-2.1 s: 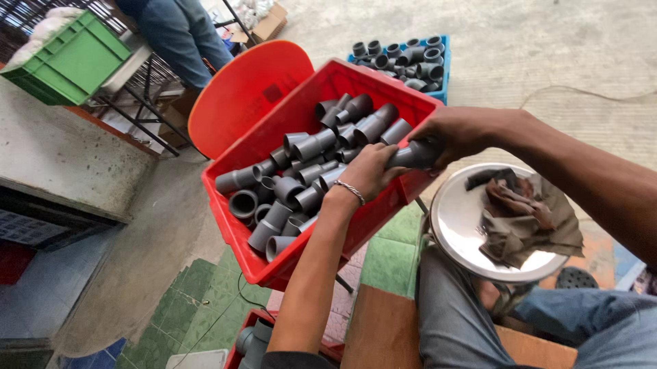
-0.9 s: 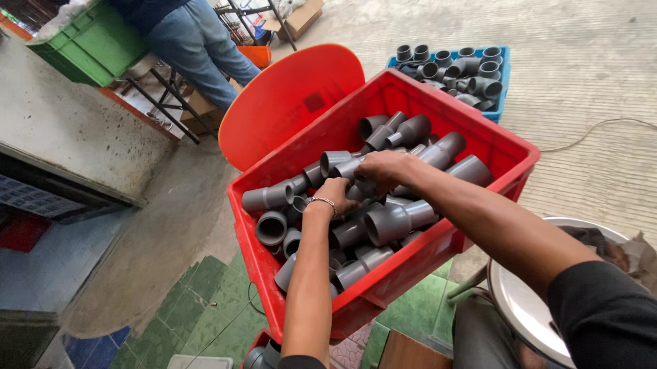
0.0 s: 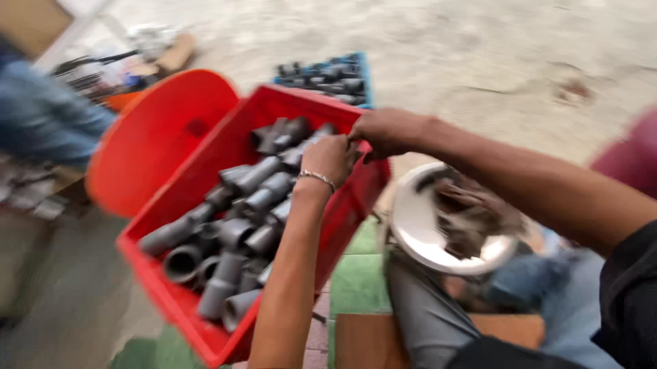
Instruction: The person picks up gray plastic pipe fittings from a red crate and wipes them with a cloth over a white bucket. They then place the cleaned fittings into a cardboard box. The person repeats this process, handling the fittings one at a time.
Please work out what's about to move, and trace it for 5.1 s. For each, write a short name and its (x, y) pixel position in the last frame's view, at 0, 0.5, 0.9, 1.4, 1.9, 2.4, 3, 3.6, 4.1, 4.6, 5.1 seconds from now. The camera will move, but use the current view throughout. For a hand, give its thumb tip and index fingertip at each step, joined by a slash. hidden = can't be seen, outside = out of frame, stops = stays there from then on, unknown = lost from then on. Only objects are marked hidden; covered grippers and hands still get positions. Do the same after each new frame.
gray plastic reducer pipe fitting: (355, 147) (624, 196) outside outside outside outside outside (513, 230) (419, 242) (429, 232) (421, 219)
brown wiping cloth: (468, 213) (468, 213) (468, 213) (468, 213) (468, 213) (468, 213) (468, 213) (468, 213) (468, 213) (461, 218) (460, 242)
left hand: (353, 149)/(345, 152) (613, 201)/(592, 189) outside outside outside outside outside (528, 250)/(500, 217) (429, 254)/(408, 239) (439, 247)/(413, 218) (429, 224)/(411, 206)
right hand: (363, 160)/(357, 150) (626, 202)/(627, 192) outside outside outside outside outside (536, 247)/(516, 225) (437, 244)/(418, 235) (444, 234)/(425, 194) (467, 231)/(465, 215)

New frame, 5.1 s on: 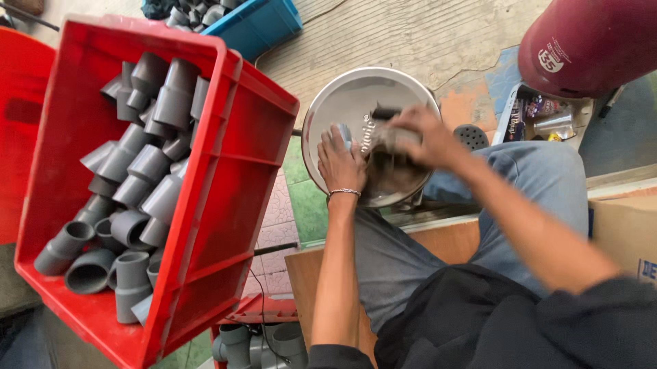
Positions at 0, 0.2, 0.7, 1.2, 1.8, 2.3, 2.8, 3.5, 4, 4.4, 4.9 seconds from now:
gray plastic reducer pipe fitting: (345, 139) (343, 134) (346, 138) (342, 135) (347, 134) (347, 138) (350, 131) (356, 147) (345, 132) (351, 134) (346, 130)
brown wiping cloth: (395, 152) (371, 169) (370, 146) (391, 179) (379, 152) (380, 174) (380, 158) (422, 113) (376, 135) (388, 149) (383, 136)
left hand: (355, 144)/(332, 127) (342, 139)/(329, 120) (346, 140)/(337, 124) (348, 132)/(344, 114) (346, 141)/(345, 125) (343, 133)/(336, 116) (347, 135)/(341, 115) (341, 132)/(334, 118) (339, 133)/(331, 118) (342, 132)/(334, 114) (345, 129)/(334, 113)
right hand: (393, 146)/(388, 126) (366, 158)/(358, 136) (354, 125)/(353, 112) (385, 171)/(376, 147) (376, 135)/(365, 120) (368, 175)/(363, 153) (372, 149)/(372, 134) (398, 116)/(380, 96) (381, 149)/(354, 130) (356, 126)/(358, 115) (352, 118)/(349, 107)

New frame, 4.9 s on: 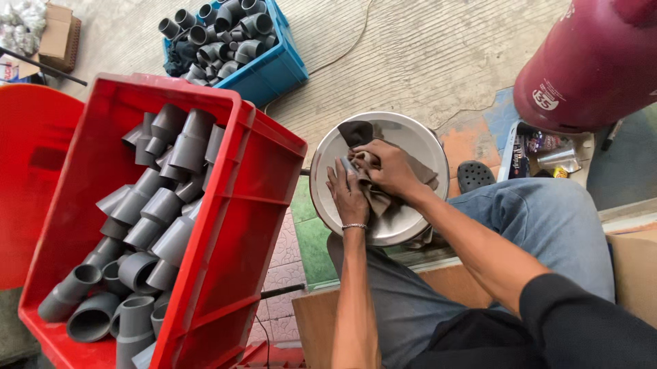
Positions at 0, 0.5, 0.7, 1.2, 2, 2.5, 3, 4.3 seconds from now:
gray plastic reducer pipe fitting: (350, 171) (360, 176) (366, 178) (360, 171) (363, 169) (374, 190) (369, 180) (368, 183)
brown wiping cloth: (387, 176) (390, 189) (400, 185) (385, 201) (392, 202) (411, 170) (392, 178) (401, 221)
left hand: (349, 171)/(338, 156) (351, 169)/(342, 155) (356, 172)/(353, 154) (356, 167)/(349, 152) (359, 168)/(342, 152) (369, 172)/(357, 151) (361, 167)/(351, 152) (363, 165)/(358, 161)
right hand: (356, 160)/(353, 150) (377, 181)/(376, 172) (370, 168)/(368, 161) (378, 202)/(373, 189) (397, 201)/(390, 183) (390, 156)/(382, 147) (363, 163)/(362, 151) (381, 213)/(382, 203)

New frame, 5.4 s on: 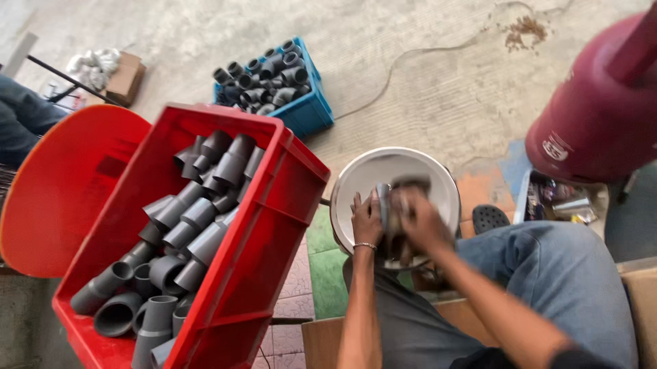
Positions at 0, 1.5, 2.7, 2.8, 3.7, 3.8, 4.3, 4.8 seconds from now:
brown wiping cloth: (407, 218) (415, 216) (407, 203) (408, 236) (405, 210) (409, 239) (416, 239) (412, 236)
right hand: (394, 206)/(395, 198) (400, 199)/(396, 184) (384, 190)/(380, 181) (405, 232)/(401, 217) (388, 207)/(384, 188) (396, 236)/(395, 219) (404, 228)/(404, 211) (400, 230)/(398, 220)

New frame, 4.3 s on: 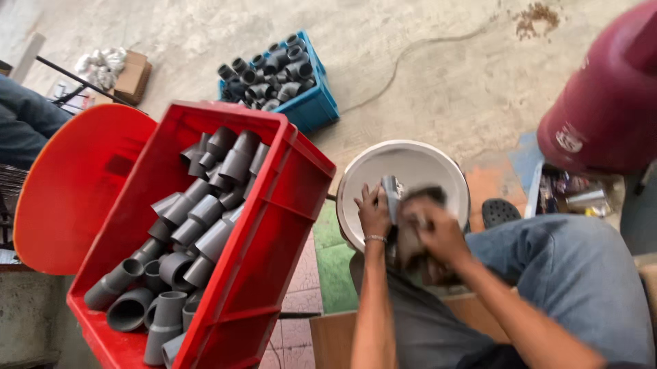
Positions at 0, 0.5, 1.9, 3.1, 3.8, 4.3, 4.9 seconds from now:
brown wiping cloth: (421, 234) (416, 230) (416, 203) (410, 197) (414, 188) (413, 179) (411, 192)
right hand: (408, 223)/(408, 205) (404, 225)/(402, 215) (408, 212)/(406, 199) (407, 201)/(396, 181) (407, 186)/(396, 167) (400, 180)/(389, 161) (396, 185)/(389, 163)

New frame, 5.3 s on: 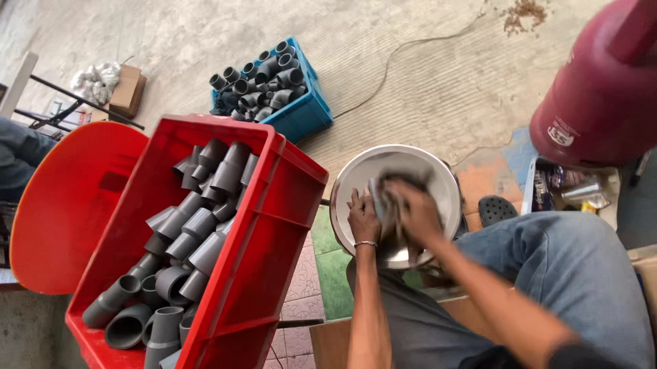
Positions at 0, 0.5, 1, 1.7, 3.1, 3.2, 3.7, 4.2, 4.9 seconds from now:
gray plastic reducer pipe fitting: (377, 202) (382, 202) (382, 191) (384, 190) (394, 197) (402, 194) (402, 195) (387, 196) (394, 209)
brown wiping cloth: (402, 208) (426, 224) (409, 199) (417, 202) (424, 214) (425, 206) (429, 213) (416, 198) (424, 206)
left hand: (369, 193)/(369, 189) (362, 181)/(367, 180) (371, 186)/(368, 181) (372, 185)/(370, 178) (398, 200)/(389, 179) (395, 199)/(391, 180) (389, 189)/(388, 177) (388, 190)/(384, 177) (413, 221)/(375, 191)
right hand: (394, 197)/(385, 185) (417, 195)/(413, 188) (385, 182)/(385, 174) (399, 184)/(394, 179) (405, 220)/(398, 213) (407, 200)/(400, 189) (412, 208)/(402, 196) (391, 181)/(388, 172) (409, 169)/(407, 180)

